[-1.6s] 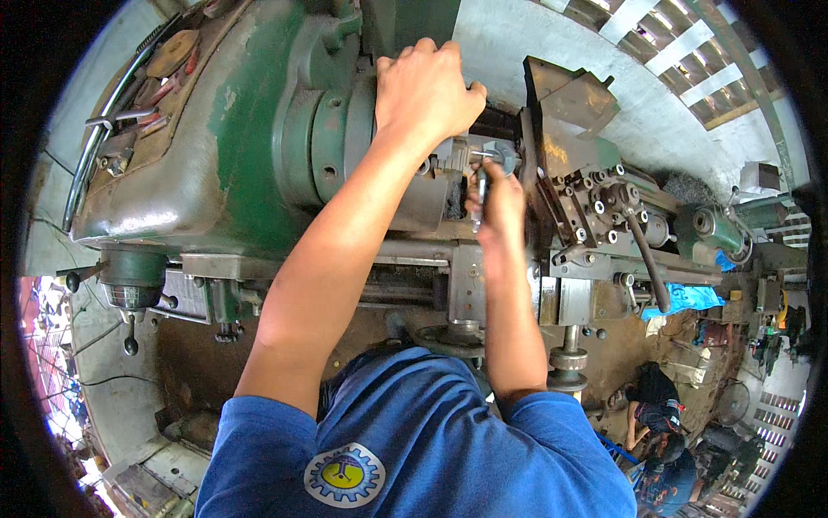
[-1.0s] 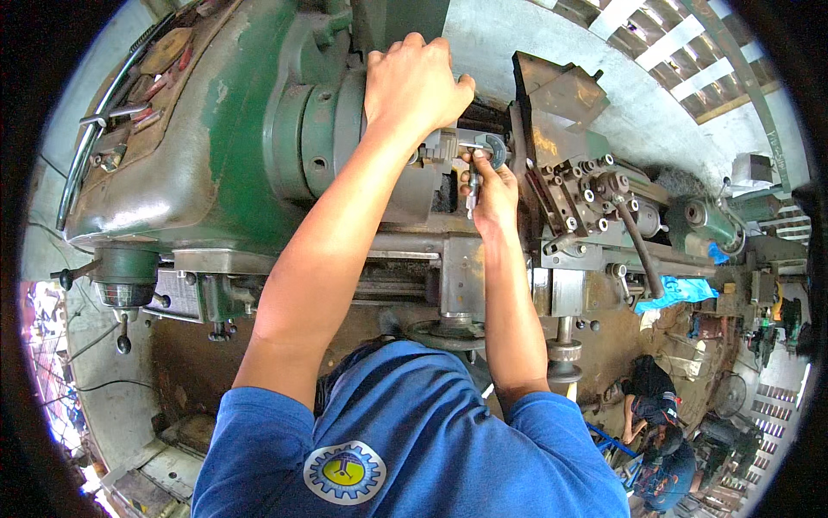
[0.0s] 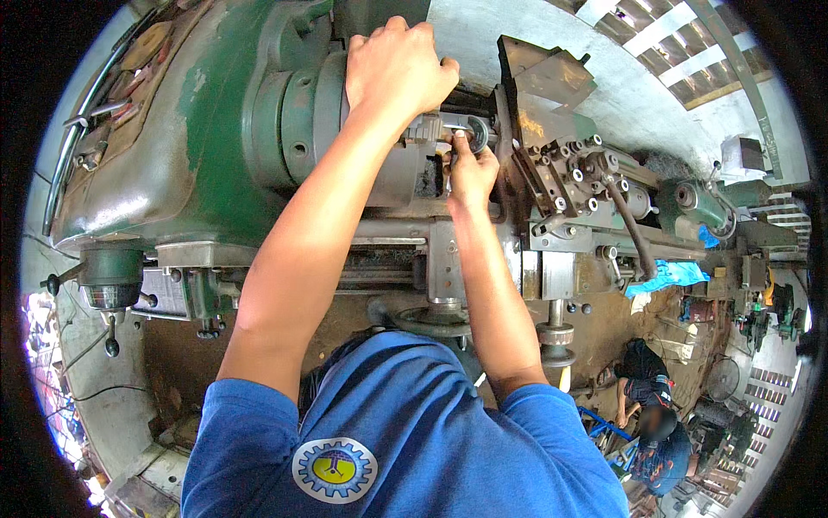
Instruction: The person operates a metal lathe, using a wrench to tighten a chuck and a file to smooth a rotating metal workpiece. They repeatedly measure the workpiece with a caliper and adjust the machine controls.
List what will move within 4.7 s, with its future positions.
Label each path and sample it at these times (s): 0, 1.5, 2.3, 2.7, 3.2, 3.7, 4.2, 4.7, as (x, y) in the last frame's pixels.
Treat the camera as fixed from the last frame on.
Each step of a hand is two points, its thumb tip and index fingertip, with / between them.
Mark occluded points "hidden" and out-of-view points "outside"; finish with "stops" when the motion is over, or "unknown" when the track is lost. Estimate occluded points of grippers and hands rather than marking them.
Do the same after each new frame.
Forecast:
blue-grey micrometer: (471, 139) (466, 142) (467, 146) (468, 140) (471, 124) (470, 123) (477, 121) (495, 76)
right hand: (457, 133)/(451, 137) (461, 132)/(453, 132) (471, 131)/(456, 135) (467, 127)/(455, 133) (462, 134)/(462, 144) (457, 132)/(466, 142) (467, 117)/(461, 120) (490, 74)/(488, 81)

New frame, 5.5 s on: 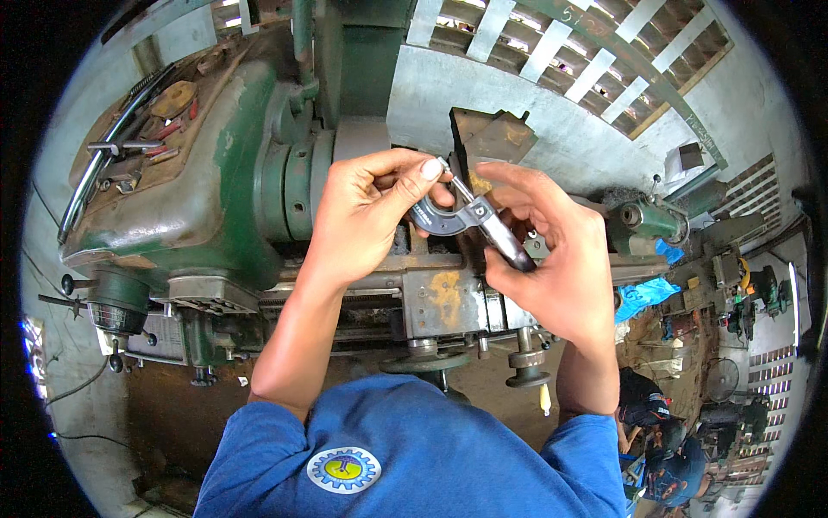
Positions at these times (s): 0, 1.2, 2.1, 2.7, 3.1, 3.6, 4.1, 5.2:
blue-grey micrometer: (466, 216) (442, 194) (433, 199) stops
left hand: (435, 165)/(448, 174) (407, 139)/(385, 138) (409, 145)/(386, 142) (411, 149)/(390, 145) (410, 148)/(390, 145) stops
right hand: (504, 251)/(486, 169) (433, 191)/(429, 198) (425, 196)/(421, 199) stops

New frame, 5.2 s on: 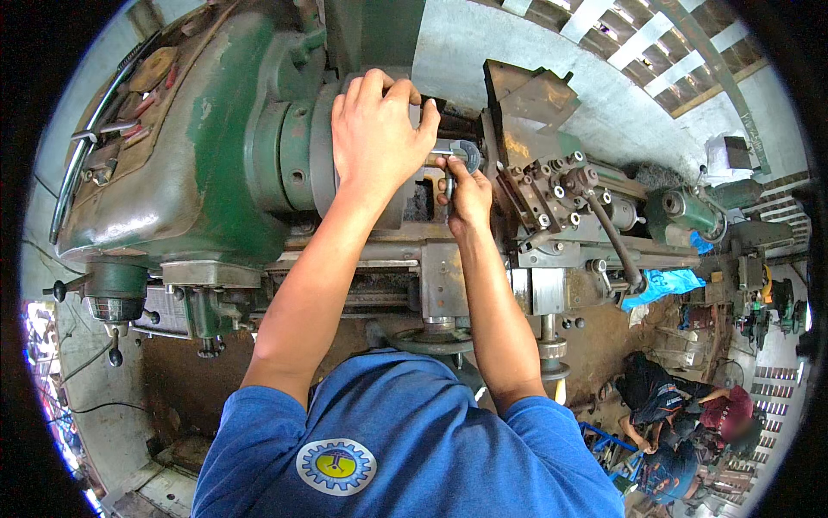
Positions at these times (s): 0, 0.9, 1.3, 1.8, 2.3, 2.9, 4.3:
blue-grey micrometer: (462, 162) (461, 164) (462, 163) (472, 158) (408, 197) (109, 103) (88, 138)
large metal carriage handwheel: (433, 341) (433, 341) (433, 341) (433, 341) (433, 341) hidden (448, 328)
left hand: (428, 106)/(409, 102) (428, 105)/(410, 104) (428, 107)/(411, 104) (429, 105)/(410, 103) (393, 254)/(391, 227) (117, 89)/(112, 110) (90, 131)/(86, 129)
right hand: (452, 158)/(448, 159) (456, 158)/(451, 160) (454, 158)/(449, 160) (461, 156)/(456, 160) (403, 211)/(386, 163) (378, 397)/(360, 369) (474, 348)/(479, 348)

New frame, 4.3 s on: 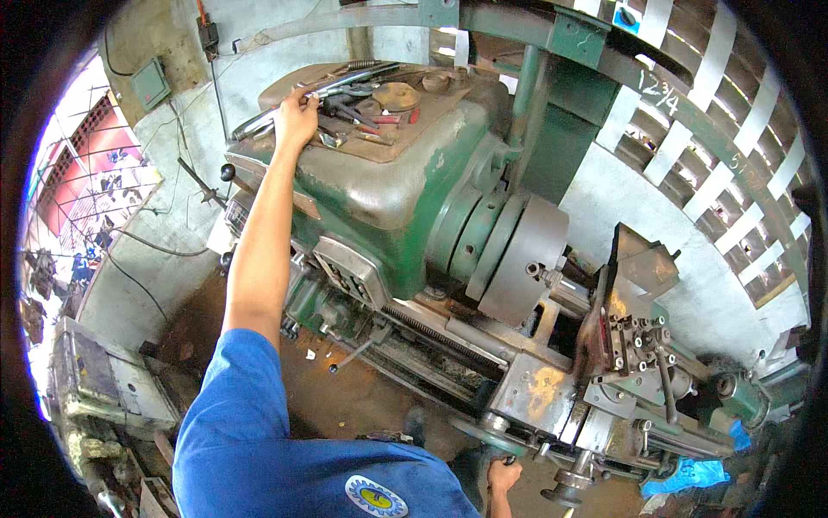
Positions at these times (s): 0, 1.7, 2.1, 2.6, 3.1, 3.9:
speed selector lever with black ball knob: (228, 171) (228, 171) (228, 171) (276, 200) (274, 205) (269, 213)
large metal carriage handwheel: (488, 436) (523, 443) (528, 443) (535, 446) (526, 451) (526, 452)
lathe carriage with tool post: (611, 369) (634, 365) (644, 360) (648, 362) (648, 380) (634, 388)
left hand: (317, 96)/(312, 91) (322, 288)/(316, 288) (303, 270)/(298, 270) (289, 189)/(295, 196) (353, 383)/(347, 372) (334, 369)/(328, 354)
right hand: (500, 463)/(504, 465) (506, 440)/(510, 437) (505, 449)/(507, 447) (533, 453)/(532, 455) (527, 463)/(538, 469) (527, 476)/(568, 462)

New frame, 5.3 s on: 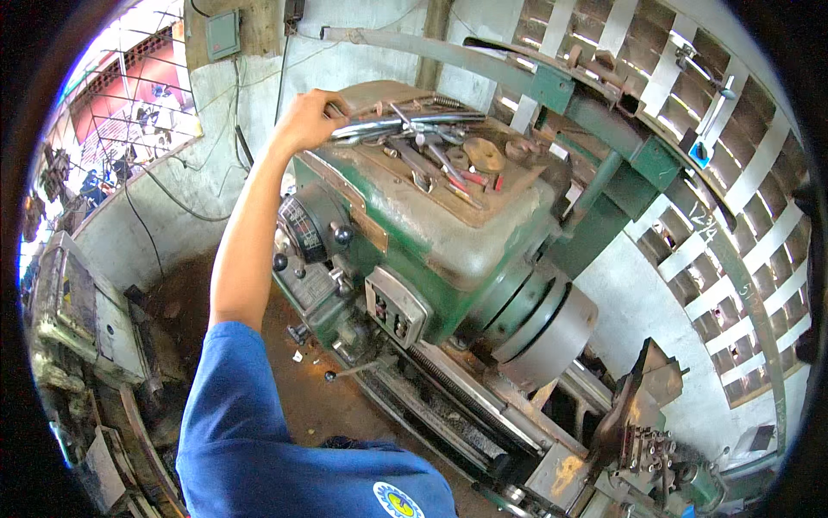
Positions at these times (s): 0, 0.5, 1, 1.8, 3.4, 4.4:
long flat file with black handle: (395, 107) (374, 109) (390, 93) (545, 443) (546, 403) (551, 390)
left hand: (350, 122)/(346, 116) (347, 125)/(327, 133) (336, 82)/(308, 85) (439, 467)/(438, 439) (528, 452)/(515, 452) (540, 438)/(527, 442)
right hand: outside/(542, 516) outside/(540, 514) (497, 516)/(540, 515) (661, 415)/(642, 398) (589, 322)/(583, 335) (589, 311)/(582, 324)

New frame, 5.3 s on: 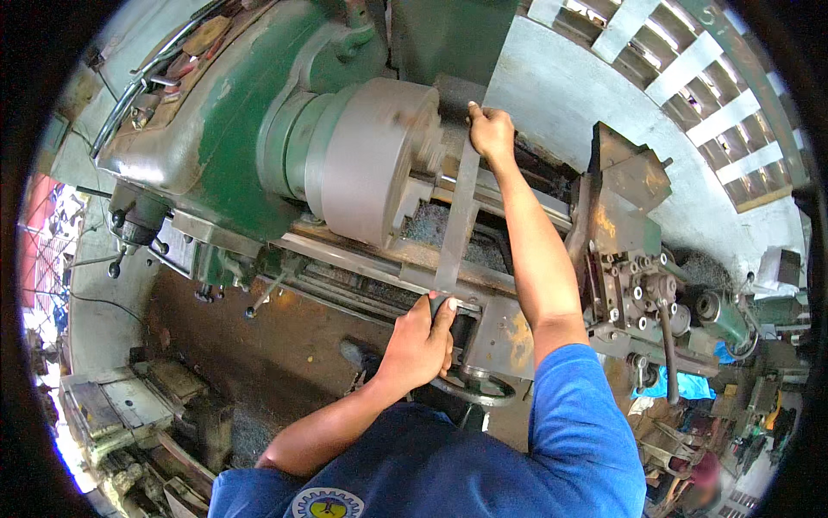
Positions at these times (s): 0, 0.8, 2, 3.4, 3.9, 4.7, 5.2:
long flat file with black handle: (458, 223) (447, 240) (448, 221) (437, 225) (441, 210) (434, 224) (437, 227)
left hand: (447, 303)/(444, 314) (438, 323)/(432, 336) (432, 305)/(430, 312) (424, 299)/(423, 311) stops
right hand: (474, 101)/(475, 120) (465, 117)/(469, 136) (472, 103)/(475, 125) stops

